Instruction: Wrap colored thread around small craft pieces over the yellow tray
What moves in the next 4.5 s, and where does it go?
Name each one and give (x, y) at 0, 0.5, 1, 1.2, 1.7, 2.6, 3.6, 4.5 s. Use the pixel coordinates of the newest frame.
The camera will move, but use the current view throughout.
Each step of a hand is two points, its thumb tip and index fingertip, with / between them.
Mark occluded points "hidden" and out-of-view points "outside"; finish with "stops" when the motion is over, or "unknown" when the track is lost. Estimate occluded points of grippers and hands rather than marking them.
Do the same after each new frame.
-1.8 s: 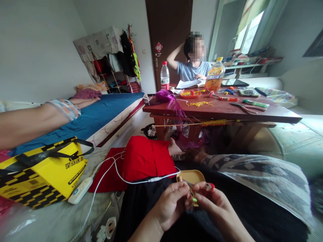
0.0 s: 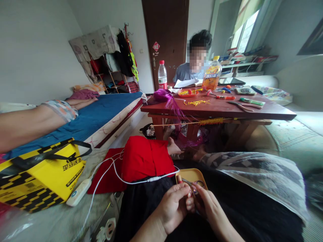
small red-handled scissors: (196, 195) (195, 195) (195, 194) (196, 192) (193, 186) (191, 184) stops
thin yellow-tipped craft stem: (191, 192) (191, 192) (190, 192) (190, 189) (189, 187) (191, 183) (189, 186) (191, 188)
left hand: (191, 186)/(188, 196) (190, 186)/(188, 196) (191, 185)/(188, 196) (189, 185)/(188, 196) (185, 184)/(186, 193) (185, 182)/(183, 191) (188, 192)/(188, 195) (191, 188)/(190, 192)
right hand: (197, 185)/(197, 201) (198, 185)/(197, 201) (197, 184)/(195, 200) (200, 181)/(195, 199) (201, 188)/(196, 187) (196, 183)/(194, 187) (193, 185)/(191, 185) (189, 186)/(190, 192)

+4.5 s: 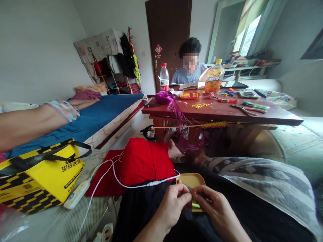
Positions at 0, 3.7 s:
left hand: (193, 195)/(192, 199) (185, 137)/(186, 138)
right hand: (190, 193)/(191, 199) (173, 113)/(170, 114)

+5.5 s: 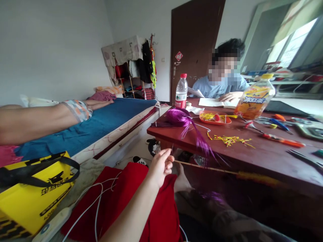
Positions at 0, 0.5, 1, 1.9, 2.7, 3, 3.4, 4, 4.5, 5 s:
strand of purple thread: (173, 155) (202, 237) (185, 212) (169, 140) (186, 148) outside outside outside outside outside
left hand: (174, 152)/(176, 156) (204, 232)/(203, 237) (186, 212)/(185, 216) (168, 133)/(170, 136) (182, 155)/(185, 152) outside unknown

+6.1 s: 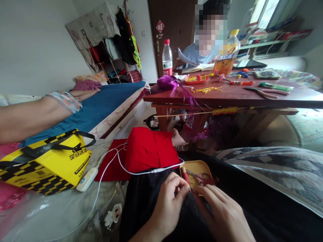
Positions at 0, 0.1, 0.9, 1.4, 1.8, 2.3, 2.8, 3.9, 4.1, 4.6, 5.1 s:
thin yellow-tipped craft stem: (195, 192) (195, 192) (196, 193) (193, 189) (192, 189) (189, 187) (191, 190) (197, 197) stops
strand of purple thread: (191, 189) (191, 189) (191, 189) (188, 187) (188, 187) (184, 180) (190, 188) (196, 196) stops
left hand: (190, 183)/(190, 193) (190, 184)/(190, 194) (190, 184)/(191, 195) (187, 180)/(188, 193) (186, 179)/(187, 193) (182, 179)/(186, 180) (187, 184)/(188, 190) (195, 194)/(195, 204) stops
right hand: (199, 193)/(194, 197) (199, 193)/(194, 197) (198, 193)/(193, 196) (198, 192)/(194, 187) (197, 191)/(194, 186) (195, 188)/(192, 189) (200, 190)/(198, 191) (201, 203)/(200, 198) (203, 203)/(202, 199) (203, 204)/(202, 202) (202, 204)/(202, 203)

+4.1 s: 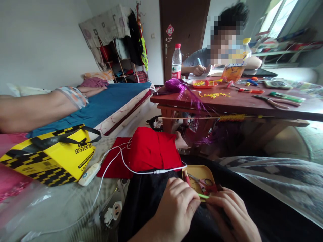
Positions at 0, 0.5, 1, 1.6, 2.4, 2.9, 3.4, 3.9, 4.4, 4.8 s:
small red-handled scissors: (203, 185) (203, 185) (203, 185) (204, 185) (197, 183) (196, 183) (196, 185) (195, 184) (200, 181) (200, 181)
thin yellow-tipped craft stem: (203, 200) (202, 200) (202, 200) (195, 190) (182, 186) (186, 187) (186, 188) (187, 188) hidden hidden
left hand: (200, 196)/(199, 207) (200, 197)/(199, 207) (199, 195)/(199, 206) (196, 186)/(192, 197) (178, 175)/(178, 198) (181, 178)/(181, 205) (182, 179)/(182, 206) (182, 179)/(182, 206) (180, 174)/(180, 200) (186, 159)/(185, 181)
right hand: (208, 206)/(207, 203) (207, 207)/(206, 206) (207, 208)/(207, 206) (213, 183)/(211, 188) (199, 175)/(194, 193) (199, 174)/(197, 191) (199, 177)/(193, 187) (198, 175)/(193, 187) (199, 174)/(200, 182) (225, 106)/(225, 105)

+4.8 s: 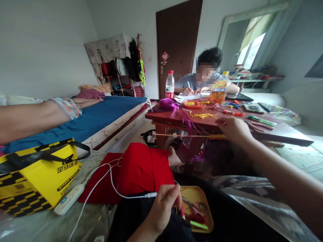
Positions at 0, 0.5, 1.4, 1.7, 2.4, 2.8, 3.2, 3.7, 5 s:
small yellow stamen piece: hidden (214, 115) (219, 114) (217, 117) (196, 203) (199, 208) (202, 205) (202, 210) (197, 201)
left hand: (179, 184)/(179, 210) (175, 179)/(176, 201) (176, 180)/(177, 204) (180, 180)/(183, 197) (198, 200)/(197, 216) (200, 202)/(198, 219) (199, 201)/(196, 218) (196, 197)/(196, 216) (196, 211)/(193, 220)
right hand: (215, 127)/(216, 126) (213, 115)/(213, 113) (217, 106)/(215, 107) (218, 114)/(217, 119) (200, 210)/(197, 211) (202, 207)/(203, 219) (211, 206)/(207, 216) (206, 209)/(203, 208) (206, 207)/(202, 213)

